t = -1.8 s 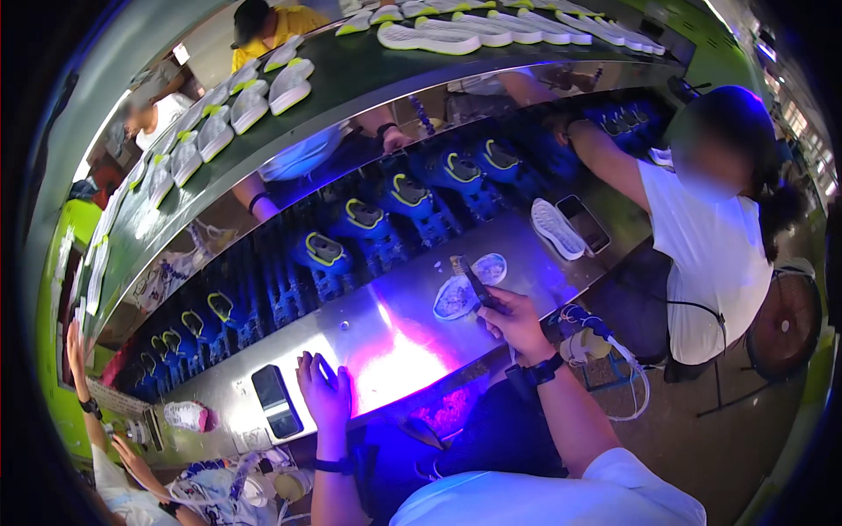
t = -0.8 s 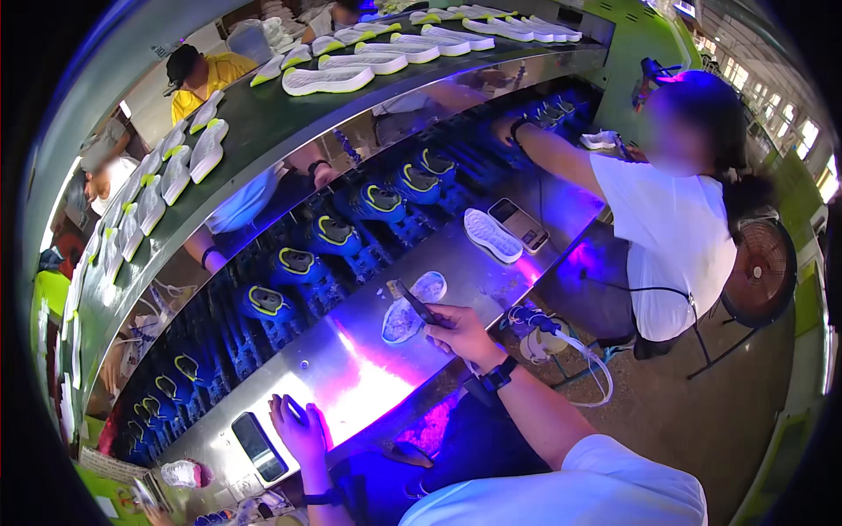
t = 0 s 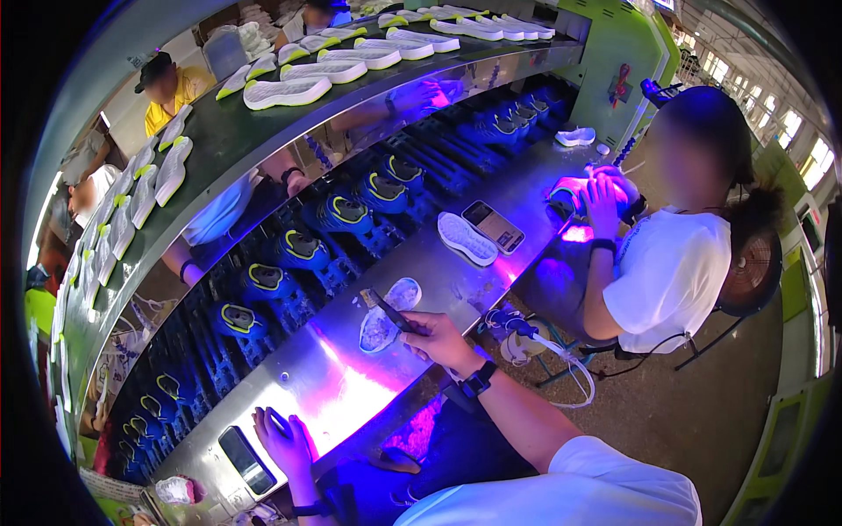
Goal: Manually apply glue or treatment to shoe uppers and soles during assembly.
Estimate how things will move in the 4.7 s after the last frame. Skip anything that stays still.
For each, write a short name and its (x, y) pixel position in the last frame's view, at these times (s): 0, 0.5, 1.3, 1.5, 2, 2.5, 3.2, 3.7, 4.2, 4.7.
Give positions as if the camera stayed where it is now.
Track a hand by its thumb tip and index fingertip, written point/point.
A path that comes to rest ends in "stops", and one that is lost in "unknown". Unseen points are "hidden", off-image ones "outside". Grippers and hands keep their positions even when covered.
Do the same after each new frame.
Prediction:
black-handled glue brush: (391, 313) (394, 309) (394, 310) (405, 299) (392, 330) (412, 346) (432, 378) (427, 375) (451, 370) (424, 395)
blue shoe upper with lime collar: (242, 326) (242, 326) (242, 326) (242, 326) (242, 326) (242, 326) (202, 381) (197, 393) stops
blue shoe upper with lime collar: (271, 285) (271, 285) (271, 285) (271, 285) (271, 285) (271, 285) (271, 285) (229, 349) (281, 409) (312, 464)
left hand: (292, 421)/(269, 412) (295, 419)/(271, 409) (296, 418)/(272, 409) (303, 414)/(279, 405) (299, 435)/(272, 427) (295, 445)/(269, 433) (235, 355)/(211, 347) (245, 315)/(224, 314) (317, 437)/(311, 400) (353, 461)/(306, 434)
right hand: (405, 338)/(397, 318) (408, 335)/(400, 314) (408, 335)/(400, 315) (420, 326)/(410, 305) (403, 355)/(395, 331) (419, 367)/(414, 346) (441, 398)/(436, 380) (435, 396)/(432, 374) (461, 390)/(456, 370) (435, 415)/(426, 393)

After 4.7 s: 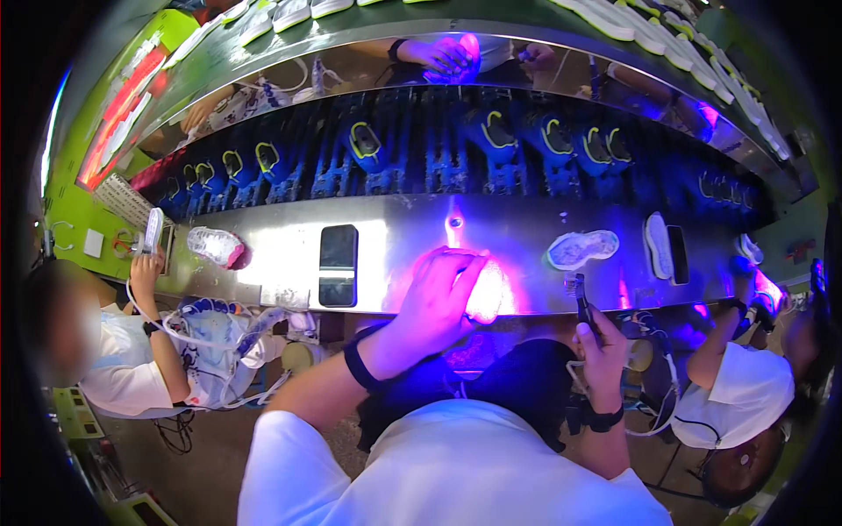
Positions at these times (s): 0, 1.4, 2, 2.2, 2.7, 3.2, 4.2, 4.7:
black-handled glue brush: (583, 305) (515, 325) (543, 351) (556, 354) (591, 301) (563, 285) (581, 336) (600, 349)
blue shoe upper with lime collar: (474, 289) (461, 310) (492, 305) (509, 295) (529, 263) (509, 256) (544, 315) (546, 310)
left hand: (490, 314)/(489, 258) (461, 353)/(473, 322) (506, 346)/(509, 295) (526, 329)/(523, 271) (552, 299)/(536, 228) (490, 300)/(504, 226) (549, 333)/(526, 299) (547, 317)/(513, 284)
right hand: (580, 326)/(583, 305) (520, 345)/(520, 329) (544, 365)/(538, 345) (553, 373)/(544, 358) (592, 317)/(597, 292) (566, 302)/(564, 282) (582, 354)/(580, 333) (607, 365)/(601, 346)

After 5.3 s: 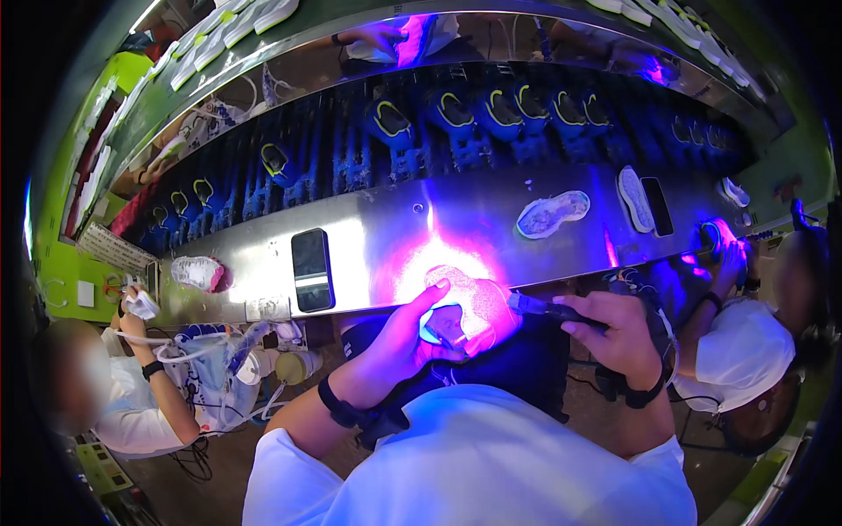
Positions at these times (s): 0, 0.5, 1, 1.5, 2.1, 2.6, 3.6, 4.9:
black-handled glue brush: (546, 309) (562, 289) (552, 309) (577, 271) (569, 245) (563, 244) (541, 288) (416, 322)
blue shoe upper with lime collar: (467, 312) (489, 305) (469, 281) (266, 183) (256, 183) stops
blue shoe upper with lime collar: (393, 126) (393, 126) (393, 126) (393, 126) (369, 120) (301, 165) stops
blue shoe upper with lime collar: (457, 118) (457, 118) (457, 118) (457, 118) (457, 118) (420, 91) (432, 291) (369, 319)
left hand: (441, 281)/(466, 302) (459, 289)/(516, 319) (433, 258)/(456, 254) (291, 173)/(283, 175) (375, 106)/(361, 103) (425, 104)/(386, 84) (440, 311)/(437, 251) (363, 359)/(361, 328)
right hand: (568, 330)/(564, 298) (576, 307)/(573, 277) (552, 324)/(551, 299) (576, 296)/(577, 280) (567, 267)/(573, 247) (562, 269)/(564, 252) (541, 310)/(544, 290) (420, 336)/(420, 319)

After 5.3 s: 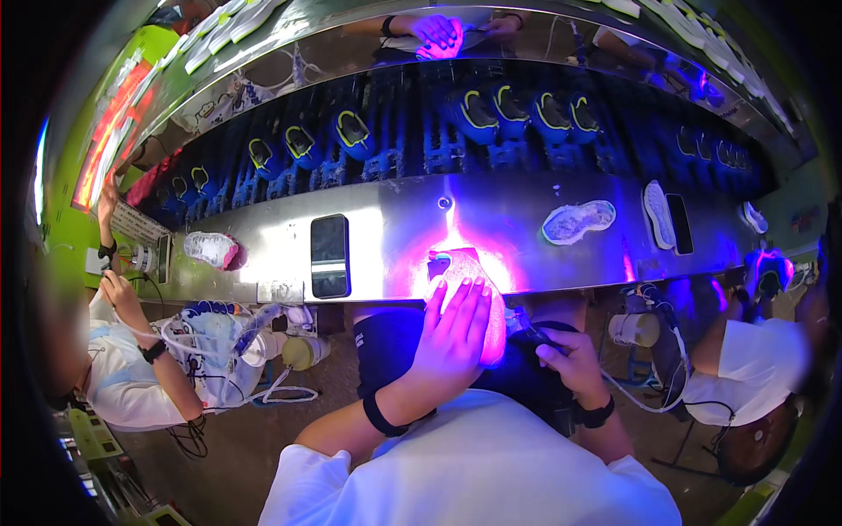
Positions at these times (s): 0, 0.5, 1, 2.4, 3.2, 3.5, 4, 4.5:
black-handled glue brush: (534, 335) (571, 323) (583, 270) (582, 316) (578, 324) (591, 303) (569, 308) (595, 278)
blue shoe upper with lime collar: (471, 300) (502, 277) (512, 247) (517, 307) (496, 318) (507, 312) (519, 322) (367, 149)
left hand: (485, 343)/(490, 296) (535, 297)/(522, 240) (510, 266)/(513, 197) (540, 307)/(509, 279) (467, 297)/(486, 308) (485, 294)/(523, 311) (493, 284)/(527, 302) (375, 125)/(348, 113)
right hand: (538, 349)/(533, 335) (569, 339)/(572, 321) (575, 283)/(579, 263) (588, 334)/(583, 318) (590, 346)/(585, 316) (604, 324)/(600, 293) (568, 323)/(569, 299) (596, 313)/(599, 290)

